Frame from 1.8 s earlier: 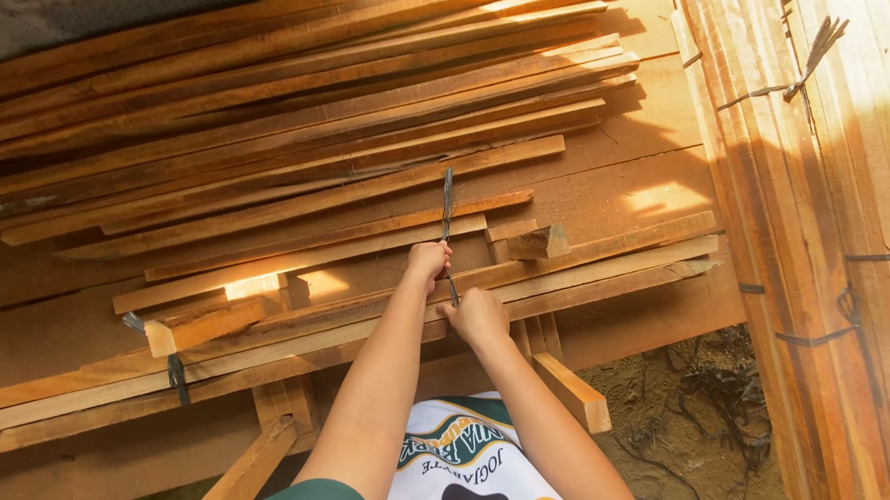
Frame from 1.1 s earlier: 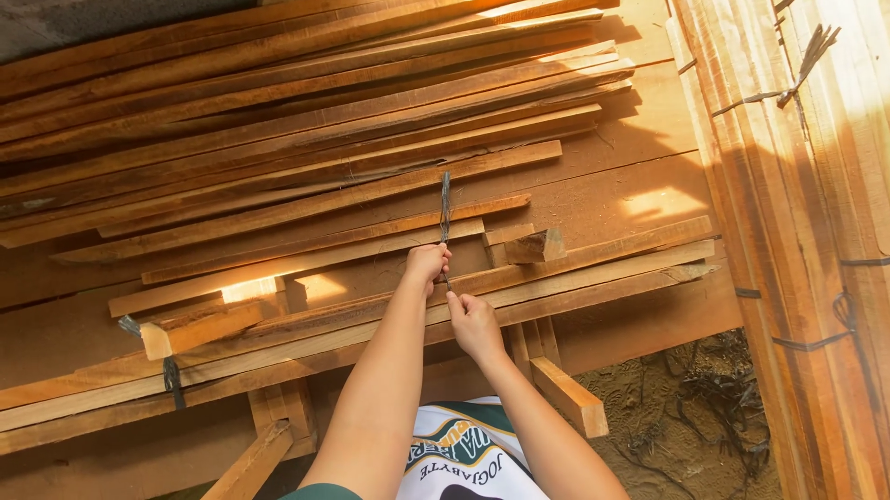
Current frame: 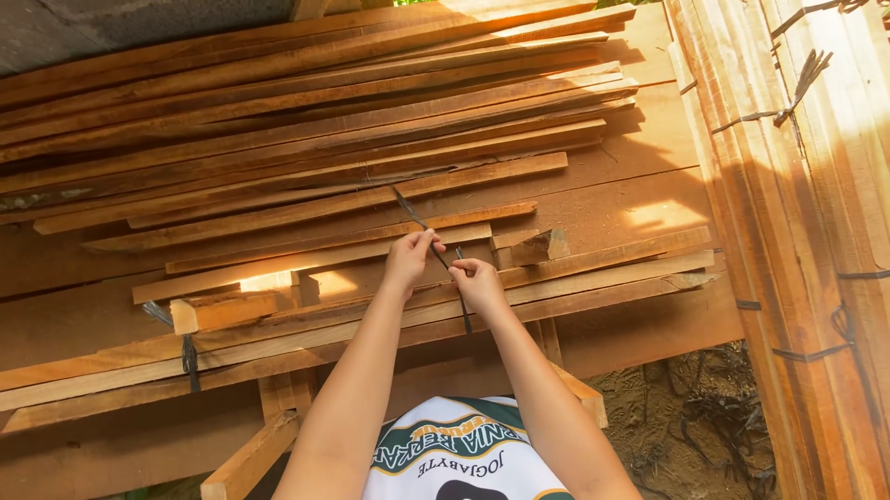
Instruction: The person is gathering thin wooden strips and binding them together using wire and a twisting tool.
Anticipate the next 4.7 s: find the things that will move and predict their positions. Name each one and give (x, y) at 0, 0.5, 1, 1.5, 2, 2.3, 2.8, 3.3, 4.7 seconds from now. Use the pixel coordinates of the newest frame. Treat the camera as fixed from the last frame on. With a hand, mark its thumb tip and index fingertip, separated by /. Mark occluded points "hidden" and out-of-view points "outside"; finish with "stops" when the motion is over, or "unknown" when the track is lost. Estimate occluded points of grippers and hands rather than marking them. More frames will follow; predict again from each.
black plastic tie string: (449, 267) (462, 263) (461, 266) (460, 265) (465, 265) (464, 268) (468, 270) (468, 267) (462, 271)
left hand: (433, 233)/(440, 241) (443, 273)/(464, 265) (395, 239)/(392, 225) (450, 274)/(453, 270) (463, 274)/(460, 268) stops
right hand: (451, 274)/(451, 271) (454, 263)/(454, 280) (463, 258)/(455, 271) (457, 259)/(455, 270) (461, 260)/(462, 264) (462, 267)/(473, 263) (460, 278)/(472, 273) (470, 270)/(462, 268) (468, 273)/(464, 276)

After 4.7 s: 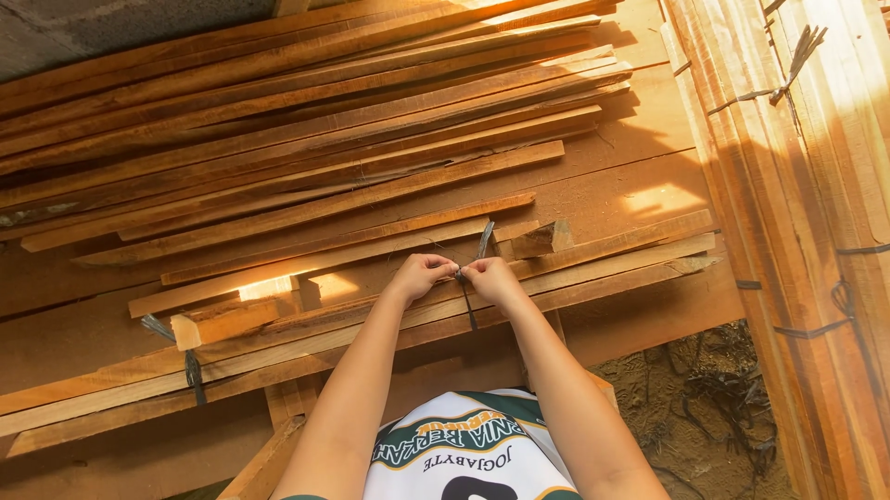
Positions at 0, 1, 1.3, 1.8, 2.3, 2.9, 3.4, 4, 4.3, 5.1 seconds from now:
left hand: (456, 271)/(457, 269) (456, 271)/(456, 269) (456, 271)/(457, 269) (457, 270)/(457, 267) (459, 269)/(459, 266) (452, 264)/(450, 264) (454, 247)/(446, 250) stops
right hand: (467, 273)/(463, 277) (465, 279)/(464, 275) (458, 277)/(457, 277) (441, 285)/(457, 285) (473, 274)/(475, 274) (481, 299)/(482, 300) (484, 276)/(477, 277) (468, 289)/(467, 302) (456, 295)/(465, 303) (464, 308)/(468, 304)

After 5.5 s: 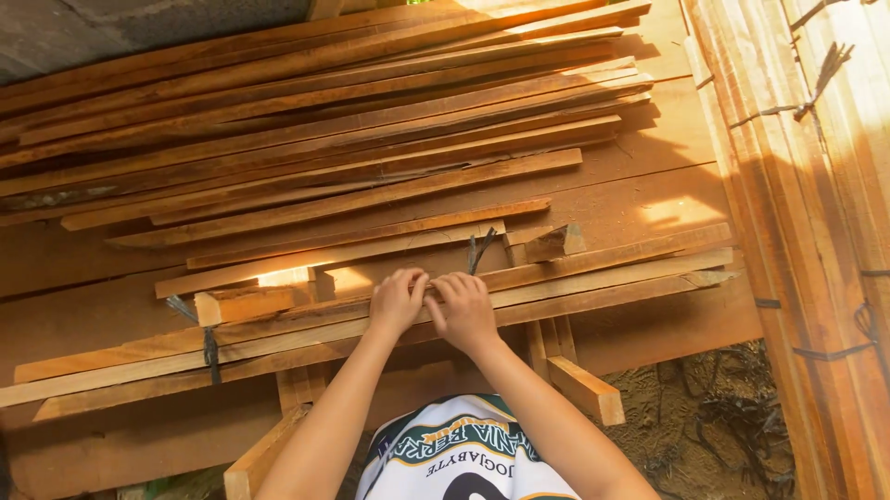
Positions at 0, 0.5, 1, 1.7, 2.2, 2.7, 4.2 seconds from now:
tied bundle of wooden strips: (370, 325) (371, 331) (377, 319) (372, 368) (378, 357) (380, 359) (373, 375)
left hand: (423, 278)/(423, 274) (385, 351)/(400, 294) (410, 343)/(391, 282) (398, 394)/(383, 352) (383, 375)/(369, 335) (385, 373)/(381, 336) (400, 337)/(430, 347)
right hand: (432, 300)/(433, 282) (449, 348)/(425, 285) (435, 347)/(428, 282) (432, 383)/(433, 334) (440, 369)/(439, 321) (444, 371)/(443, 329) (415, 378)/(445, 347)

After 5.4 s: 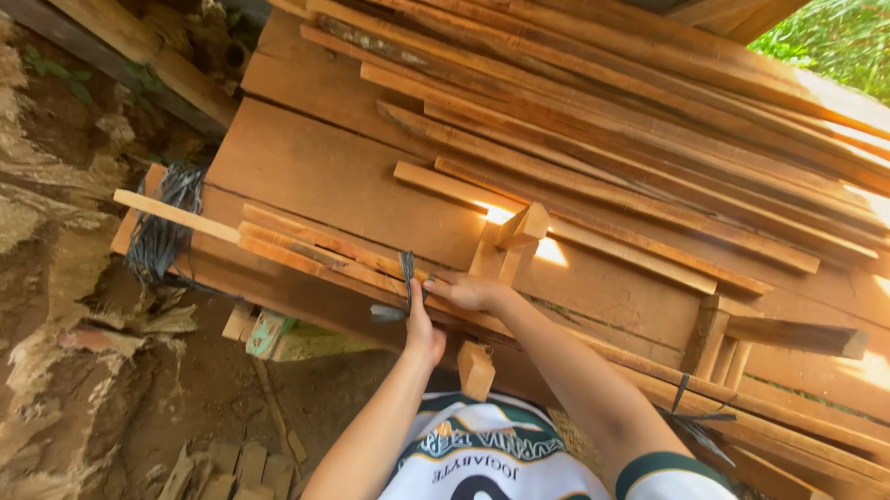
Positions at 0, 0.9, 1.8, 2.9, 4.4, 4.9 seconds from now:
tied bundle of wooden strips: (517, 322) (539, 336) (536, 347) (543, 344) (543, 332) (536, 338)
left hand: (411, 275)/(432, 281) (608, 342)/(603, 325) (626, 416)/(635, 372) (536, 361)/(555, 332) (573, 325)/(534, 343) (540, 336)/(516, 349)
right hand: (430, 283)/(434, 283) (659, 396)/(623, 401) (712, 394)/(648, 382) (571, 387)/(592, 347) (573, 322)/(592, 327) (591, 337)/(609, 352)

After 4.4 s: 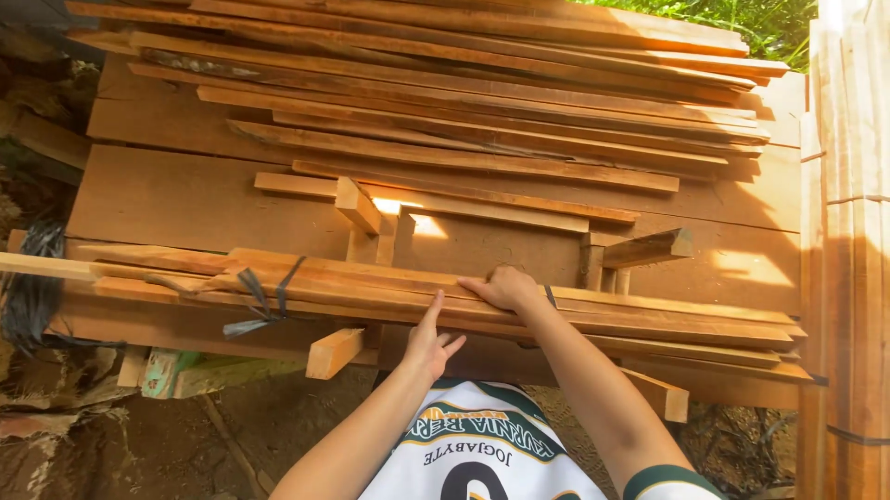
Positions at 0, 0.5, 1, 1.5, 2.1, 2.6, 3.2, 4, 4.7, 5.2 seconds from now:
tied bundle of wooden strips: (434, 301) (430, 309) (438, 317) (435, 313) (438, 313) (440, 320) (437, 323) (419, 325) (389, 321) (388, 316)
left hand: (443, 286)/(431, 314) (427, 306)/(423, 326) (499, 345)/(491, 360) (562, 308)/(525, 305) (560, 301)/(529, 303) (432, 359)/(444, 287) (430, 353)/(445, 293) (308, 307)/(311, 298) (259, 292)/(264, 318) (258, 288)/(261, 312)
right hand: (458, 284)/(490, 286) (473, 294)/(506, 305) (541, 323)/(533, 348) (630, 331)/(575, 335) (632, 319)/(580, 335) (489, 367)/(503, 298) (494, 367)/(498, 298) (344, 300)/(353, 283) (248, 284)/(290, 290) (258, 275)/(275, 264)

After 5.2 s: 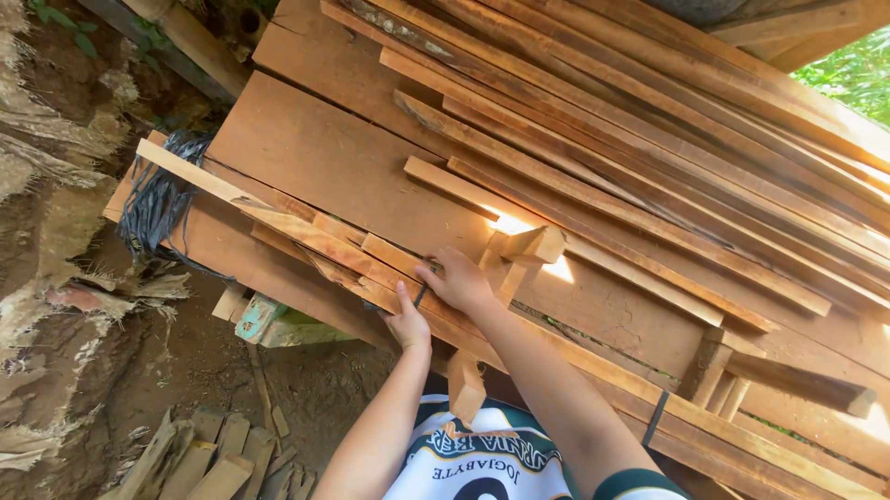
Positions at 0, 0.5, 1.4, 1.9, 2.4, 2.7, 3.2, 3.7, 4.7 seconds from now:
tied bundle of wooden strips: (528, 353) (557, 363) (559, 371) (563, 378) (575, 400) (571, 386) (562, 386) (564, 391) (570, 392)
left hand: (403, 277)/(386, 295) (441, 400)/(443, 403) (559, 390)/(553, 401) (559, 401)/(556, 410) (603, 450)/(608, 400) (566, 410)/(580, 367) (562, 411)/(576, 371) (561, 412)/(576, 373) (571, 390)/(564, 397)
right hand: (420, 271)/(431, 262) (603, 372)/(615, 359) (595, 384)/(593, 361) (588, 401)/(608, 372) (588, 437)/(610, 387) (617, 439)/(649, 401) (606, 439)/(638, 399) (606, 438)/(643, 402) (619, 384)/(611, 385)

